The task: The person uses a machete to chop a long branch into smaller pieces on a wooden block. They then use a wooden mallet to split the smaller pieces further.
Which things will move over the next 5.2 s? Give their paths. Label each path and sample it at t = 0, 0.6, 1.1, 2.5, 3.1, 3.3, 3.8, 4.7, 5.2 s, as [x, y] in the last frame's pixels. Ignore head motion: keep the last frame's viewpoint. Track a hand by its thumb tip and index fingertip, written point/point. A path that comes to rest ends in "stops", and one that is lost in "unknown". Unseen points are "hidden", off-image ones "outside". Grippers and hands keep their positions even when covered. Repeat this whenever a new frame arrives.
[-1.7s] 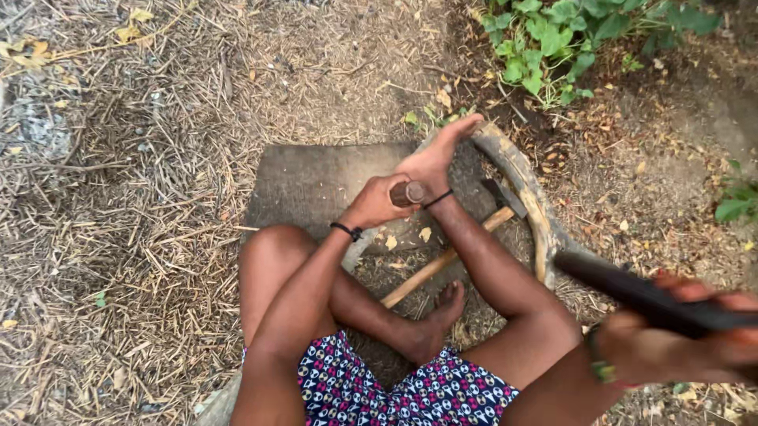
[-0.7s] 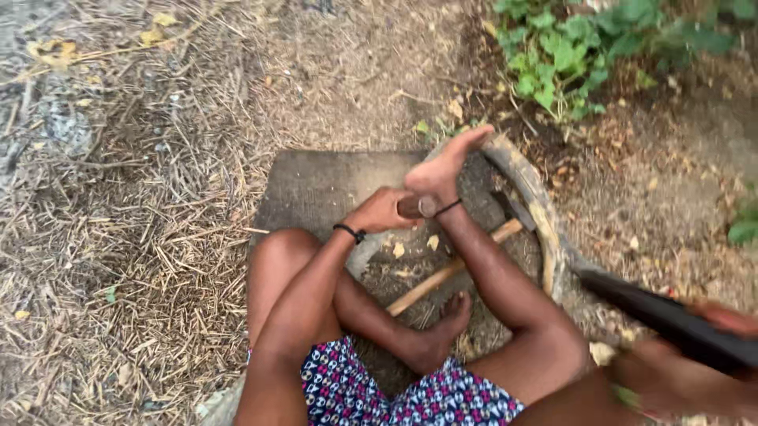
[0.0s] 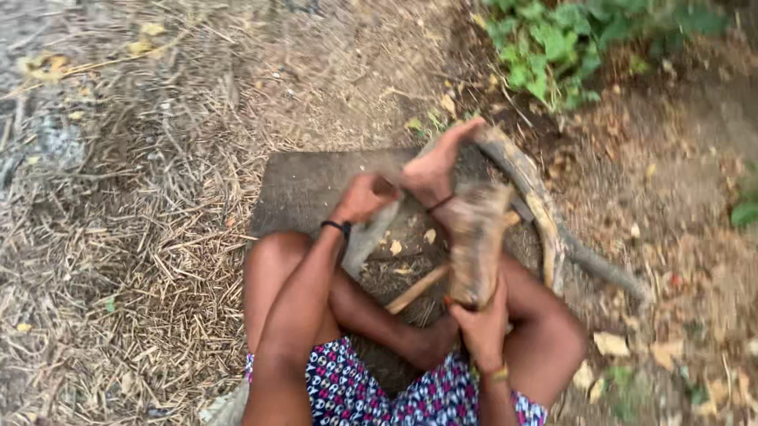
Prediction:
wooden mallet with dark handle: [475, 263] [569, 288] [620, 300] hidden [458, 270] [511, 288] [615, 300] [519, 271] [472, 257]
chisel with wooden handle: [379, 189] [397, 189] [406, 202] [400, 207] [385, 197] [352, 168] [394, 200] [399, 208] [397, 211]
left hand: [394, 197]/[392, 186] [407, 205]/[408, 189] [411, 222]/[417, 206] [405, 224]/[407, 210] [396, 210]/[397, 199] [370, 175]/[360, 167] [403, 216]/[404, 200] [406, 226]/[406, 210] [400, 228]/[402, 207]
right hand: [452, 296]/[492, 260] [508, 311]/[544, 298] [516, 273]/[547, 260] [412, 141]/[470, 121] [442, 312]/[488, 273] [469, 315]/[489, 299] [412, 137]/[472, 119] [407, 151]/[473, 118] [454, 302]/[498, 266]

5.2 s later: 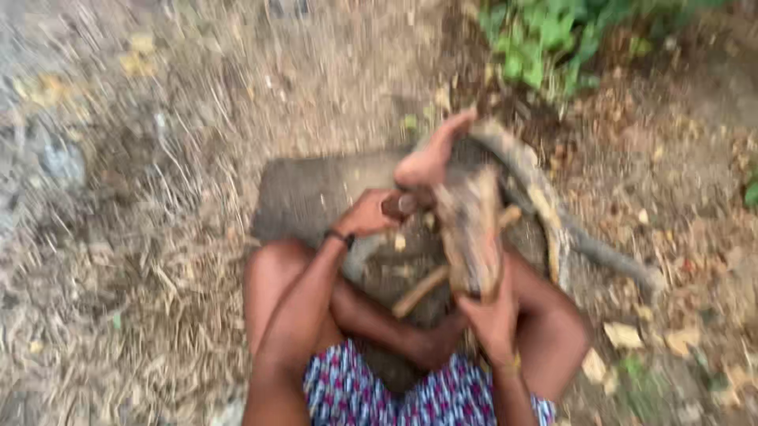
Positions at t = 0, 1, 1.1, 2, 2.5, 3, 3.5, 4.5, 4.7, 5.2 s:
wooden mallet with dark handle: [473, 248] [442, 237] [442, 244] [554, 256] [697, 256] [438, 239] [683, 249] [496, 244] [505, 242] [642, 232]
chisel with wooden handle: [396, 206] [392, 214] [391, 214] [401, 203] [397, 202] [395, 204] [394, 206] [338, 157] [366, 179] [384, 193]
left hand: [399, 223]/[400, 202] [406, 229]/[405, 212] [402, 231]/[400, 214] [408, 218]/[408, 203] [407, 219]/[404, 207] [403, 223]/[407, 203] [406, 224]/[402, 209] [358, 164]/[350, 154] [384, 188]/[380, 173] [401, 204]/[393, 191]
right hand: [456, 295]/[499, 257] [445, 287]/[489, 236] [443, 294]/[477, 248] [492, 284]/[530, 264] [402, 141]/[464, 104] [454, 297]/[485, 246] [626, 233]/[647, 223] [468, 279]/[480, 272] [474, 273]/[493, 262] [566, 240]/[583, 226]

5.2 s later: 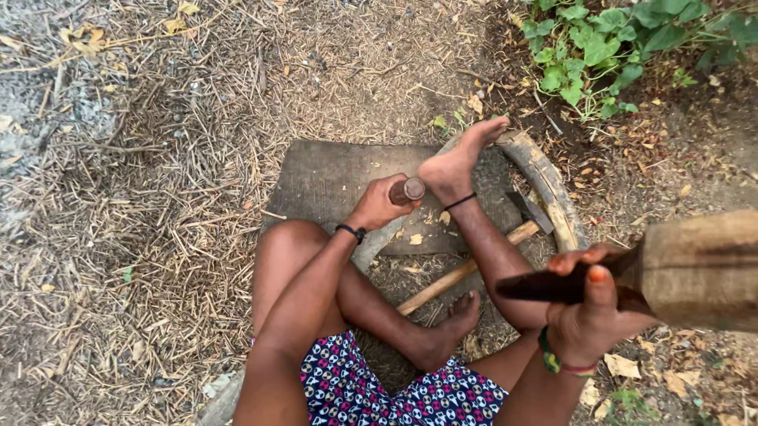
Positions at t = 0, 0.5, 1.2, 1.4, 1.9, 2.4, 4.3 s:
wooden mallet with dark handle: [669, 275] [453, 214] [476, 248] [505, 239] [588, 257] [694, 263] outside
chisel with wooden handle: [402, 193] [395, 188] [368, 163] [404, 183] [404, 184] [409, 189] [415, 180]
left hand: [417, 206]/[410, 192] [407, 205]/[407, 191] [398, 166]/[391, 159] [414, 189]/[411, 178] [422, 193]/[416, 183] [426, 200]/[417, 186] [432, 185]/[418, 166]
right hand: [588, 270]/[607, 259] [456, 270]/[491, 233] [456, 279]/[479, 264] [469, 275]/[482, 269] [523, 285]/[546, 280] [414, 154]/[500, 119] [431, 148]/[513, 118]

